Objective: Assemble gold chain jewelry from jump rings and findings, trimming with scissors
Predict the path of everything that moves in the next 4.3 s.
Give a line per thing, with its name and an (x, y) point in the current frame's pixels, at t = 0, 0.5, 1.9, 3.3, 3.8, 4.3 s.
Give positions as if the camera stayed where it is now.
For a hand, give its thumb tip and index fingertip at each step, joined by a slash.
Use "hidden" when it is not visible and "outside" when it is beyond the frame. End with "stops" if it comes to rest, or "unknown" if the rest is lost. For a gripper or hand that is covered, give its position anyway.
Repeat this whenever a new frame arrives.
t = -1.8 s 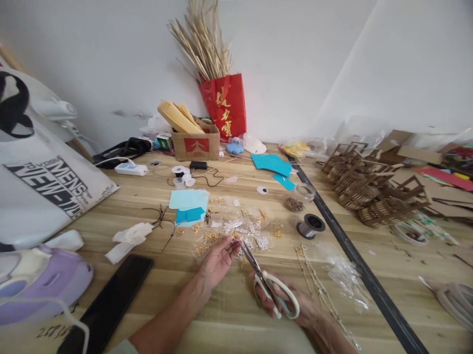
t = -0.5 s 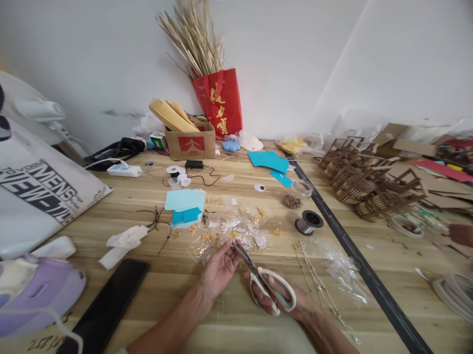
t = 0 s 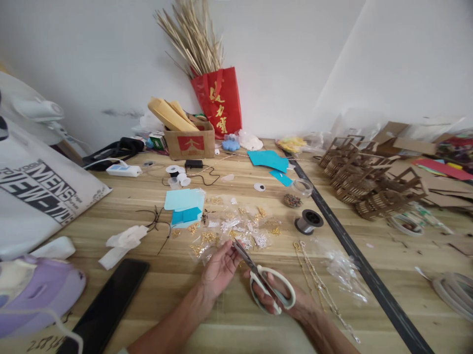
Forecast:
white-handled scissors: (259, 275) (260, 275) (269, 269) (265, 275) stops
thin gold chain piece on clear thread: (233, 238) (233, 237) (239, 243) (242, 249) stops
left hand: (232, 243)/(233, 241) (233, 243)/(233, 242) (238, 241)/(236, 243) (243, 247)/(242, 251) stops
right hand: (270, 277)/(251, 284) (270, 275)/(252, 284) (269, 279)/(257, 272) (260, 284)/(254, 282) (260, 283)/(255, 284) (260, 284)/(255, 286)

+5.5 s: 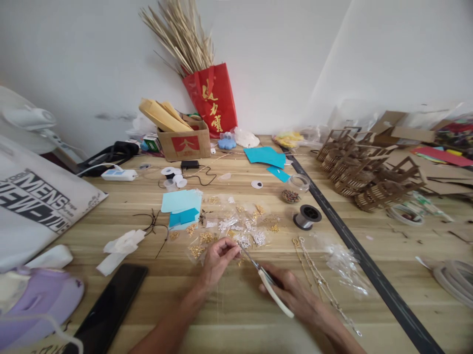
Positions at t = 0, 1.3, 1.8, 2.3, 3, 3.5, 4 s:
white-handled scissors: (264, 274) (269, 302) stops
thin gold chain piece on clear thread: (239, 253) (232, 247) (231, 249) (231, 247) (235, 253) (237, 258) (239, 266)
left hand: (242, 248)/(239, 251) (227, 238)/(227, 237) (229, 240)/(231, 240) (228, 239)/(229, 240) (233, 244)/(235, 246) (235, 248)/(236, 249) (243, 259)/(242, 264)
right hand: (261, 287)/(256, 280) (248, 228)/(246, 231) (248, 230)/(245, 231) (241, 230)/(239, 233) (246, 238)/(245, 242) (268, 235)/(269, 245) (284, 233)/(284, 241)

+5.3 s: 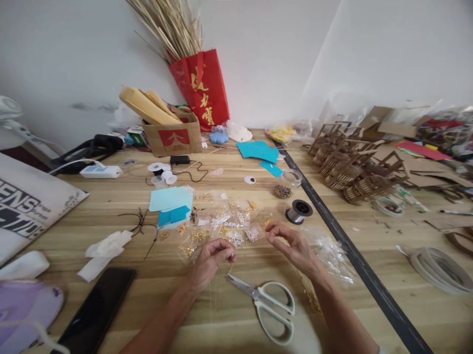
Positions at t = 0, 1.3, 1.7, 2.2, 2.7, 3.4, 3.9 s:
thin gold chain piece on clear thread: (233, 262) (239, 263) (241, 262) (241, 258) (241, 259) (244, 257) (246, 260)
left hand: (235, 251)/(234, 255) (241, 259)/(241, 262) (243, 260)/(241, 264) (245, 262)/(242, 260) (241, 261)/(240, 263) (243, 264)/(243, 261) (247, 271)/(246, 274)
right hand: (270, 238)/(272, 244) (246, 257)/(244, 262) (241, 265)/(243, 268) (242, 262)/(244, 264) (242, 263)/(243, 262) (245, 258)/(246, 262) (248, 252)/(250, 257)

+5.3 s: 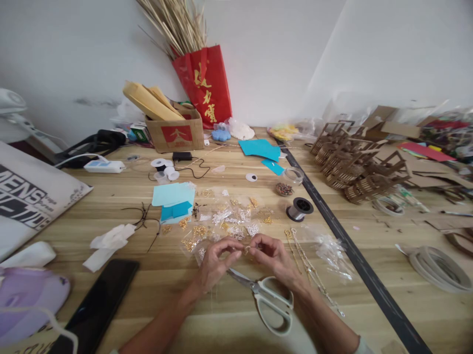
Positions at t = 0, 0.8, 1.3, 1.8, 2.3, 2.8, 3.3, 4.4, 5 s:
left hand: (241, 253)/(245, 251) (242, 253)/(240, 254) (242, 253)/(240, 251) (238, 247)/(237, 248) stops
right hand: (250, 251)/(251, 254) (244, 254)/(246, 260) (244, 254)/(242, 258) (250, 247)/(242, 248) (249, 249)/(246, 239) (247, 251)/(242, 256) (248, 251)/(246, 257) (246, 254)/(240, 244) (245, 251)/(239, 254)

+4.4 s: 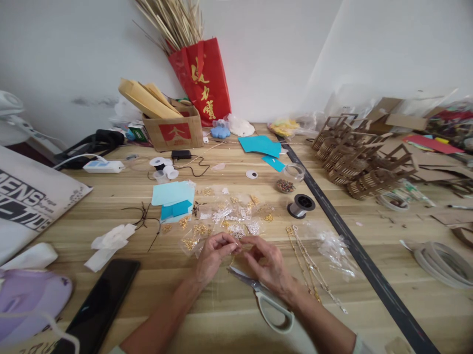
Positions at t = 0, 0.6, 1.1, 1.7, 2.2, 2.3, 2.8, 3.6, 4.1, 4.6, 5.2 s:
right hand: (246, 253)/(240, 243) (246, 250)/(240, 252) (250, 249)/(247, 253) (248, 258)/(246, 260) (248, 259)/(244, 261) (248, 260)/(244, 261) (248, 260)/(245, 262) (247, 256)/(244, 258) (246, 254)/(241, 253) stops

